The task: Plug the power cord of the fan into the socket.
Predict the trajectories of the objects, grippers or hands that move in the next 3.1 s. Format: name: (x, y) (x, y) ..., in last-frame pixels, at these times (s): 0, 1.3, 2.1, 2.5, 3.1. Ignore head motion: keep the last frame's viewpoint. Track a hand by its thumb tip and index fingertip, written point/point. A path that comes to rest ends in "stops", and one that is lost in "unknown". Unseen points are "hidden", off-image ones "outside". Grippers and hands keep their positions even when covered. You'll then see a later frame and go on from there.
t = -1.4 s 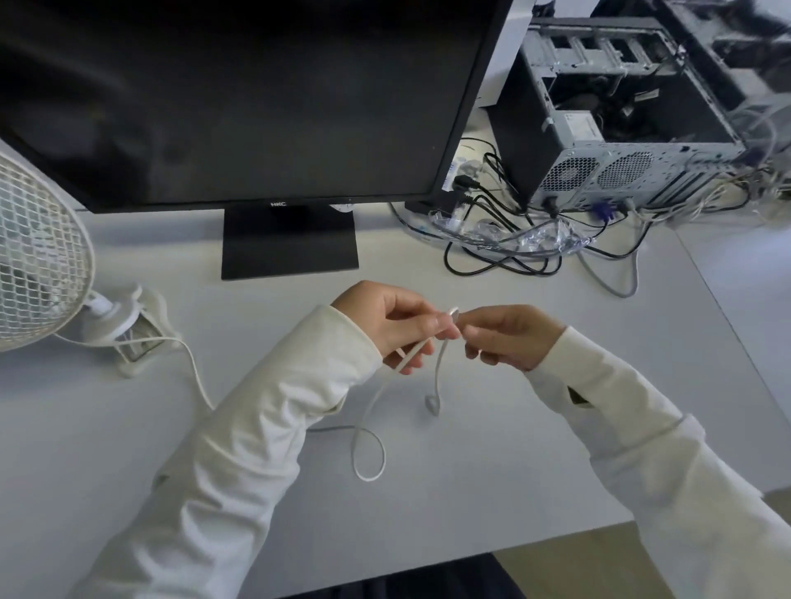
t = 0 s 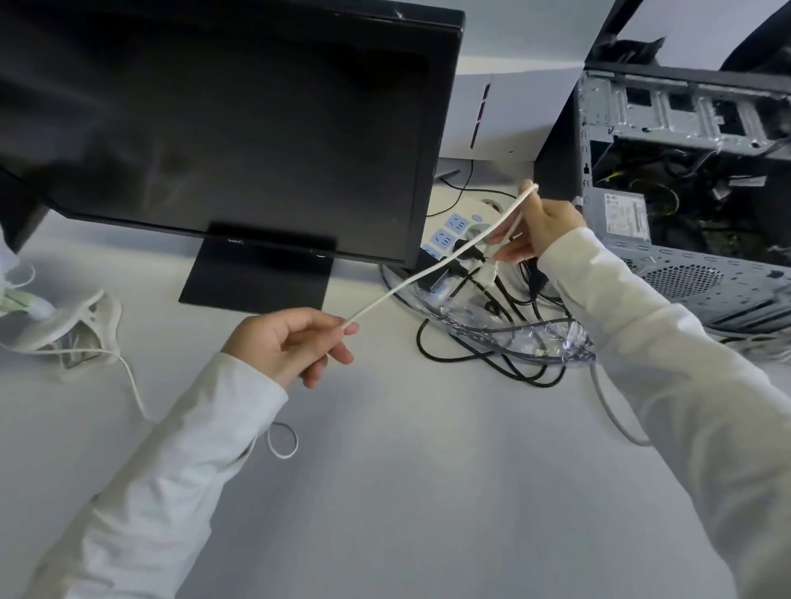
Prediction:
white fan power cord with plug: (414, 279) (422, 305) (424, 315) (424, 317) (433, 324)
left hand: (339, 330)/(357, 331) (357, 316)/(372, 322) (359, 323)/(376, 331) (362, 327)/(376, 335) (383, 346)/(387, 350)
right hand: (515, 184)/(497, 230) (458, 223)/(451, 218) (461, 233)/(449, 229) (453, 234)/(447, 231) (493, 227)/(479, 213)

